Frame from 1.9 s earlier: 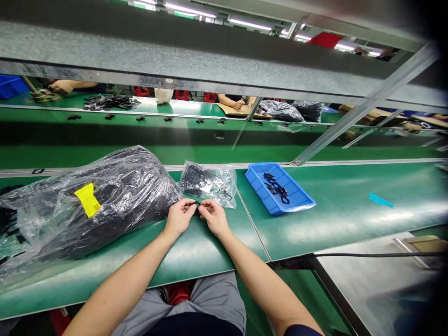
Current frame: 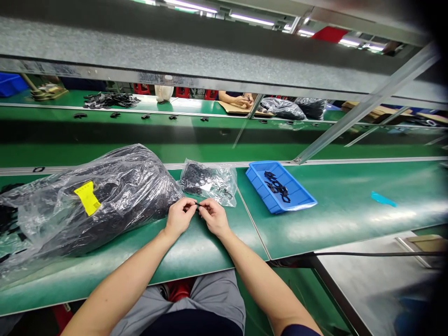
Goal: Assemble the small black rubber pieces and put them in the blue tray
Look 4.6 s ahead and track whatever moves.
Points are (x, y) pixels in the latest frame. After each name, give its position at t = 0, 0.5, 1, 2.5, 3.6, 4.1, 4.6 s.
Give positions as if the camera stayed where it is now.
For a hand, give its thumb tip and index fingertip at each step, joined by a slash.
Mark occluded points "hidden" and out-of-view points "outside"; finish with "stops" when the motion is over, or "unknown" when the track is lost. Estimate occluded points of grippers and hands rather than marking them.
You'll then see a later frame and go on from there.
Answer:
black rubber ring assembly: (198, 206) (198, 206) (197, 207) (200, 207) (201, 207) (205, 204) (273, 186)
right hand: (201, 208)/(199, 206) (200, 208)/(199, 207) (199, 207)/(199, 206) (202, 208)/(205, 206) (203, 207)/(205, 204) (209, 202)/(212, 200) (272, 180)/(276, 184)

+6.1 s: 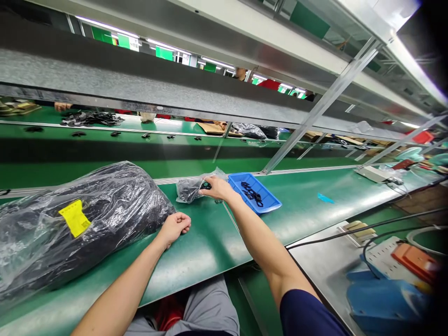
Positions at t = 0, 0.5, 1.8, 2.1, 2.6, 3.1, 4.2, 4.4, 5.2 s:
small clear bag of black parts: (199, 188) (198, 193) (205, 197) stops
small black clip piece: hidden hidden (245, 203) (212, 210) (189, 215) stops
black rubber ring strap: hidden hidden hidden hidden hidden hidden hidden outside (182, 219)
left hand: (193, 220)/(190, 221) (193, 220)/(191, 222) (193, 222)/(191, 221) (192, 222)/(190, 221) (190, 223)/(190, 219) (136, 249)/(141, 238) outside outside (187, 222)/(187, 221)
right hand: (199, 195)/(201, 183) (212, 193)/(208, 192) (239, 203)/(242, 198) (211, 212)/(211, 209) (189, 213)/(191, 210) (189, 214)/(190, 210) (188, 214)/(188, 210) (187, 215)/(188, 209) (188, 215)/(186, 214)

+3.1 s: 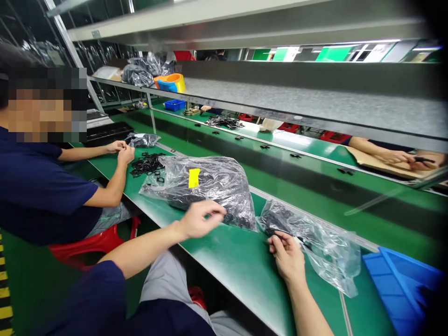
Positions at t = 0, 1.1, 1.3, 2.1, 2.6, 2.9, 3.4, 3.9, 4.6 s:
small black clip piece: (274, 233) (271, 232) (270, 231) (269, 232) (272, 228) (271, 224) (271, 225) (262, 230) (263, 227)
black rubber ring strap: hidden hidden (156, 165) (260, 232) (259, 232) (260, 233) (262, 230) (259, 231) (258, 226)
left hand: (218, 216)/(224, 213) (159, 171)/(157, 171) (160, 163)/(159, 163) (265, 240)/(264, 239) (262, 236)/(263, 235) (262, 234)/(259, 233) (262, 233)/(262, 227) (263, 231)/(256, 227) (258, 227)/(256, 218)
right hand: (272, 235)/(274, 233) (270, 234)/(271, 231) (269, 233)/(271, 229) (269, 234)/(267, 233) (271, 227)/(270, 228) (270, 228)/(272, 221) (271, 228)/(275, 224) (268, 232)/(260, 226) (263, 228)/(265, 230)

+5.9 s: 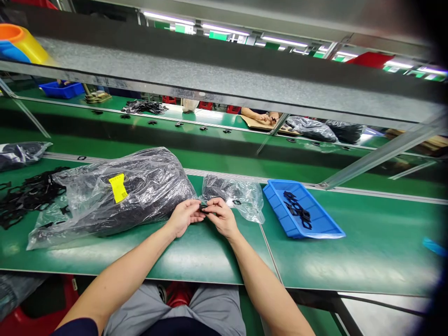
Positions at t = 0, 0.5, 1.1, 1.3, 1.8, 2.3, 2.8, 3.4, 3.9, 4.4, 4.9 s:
right hand: (208, 212)/(204, 211) (205, 209)/(204, 207) (206, 208)/(208, 206) (206, 209)/(208, 205) (206, 209)/(210, 204) (206, 208)/(210, 205) (208, 207)/(212, 204) (209, 207)/(213, 206) (206, 207)/(210, 204) (206, 208)/(207, 210) (206, 208)/(207, 209)

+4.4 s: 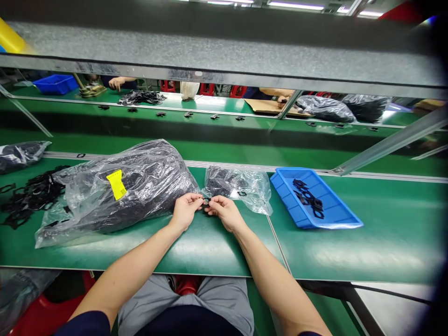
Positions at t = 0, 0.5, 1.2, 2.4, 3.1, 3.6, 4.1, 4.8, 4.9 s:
right hand: (209, 202)/(210, 203) (209, 202)/(210, 203) (209, 202)/(212, 198) (210, 201)/(211, 196) (214, 197)/(216, 195) (211, 203)/(211, 201) (207, 208)/(205, 204) (209, 203)/(208, 202) (210, 203)/(208, 202)

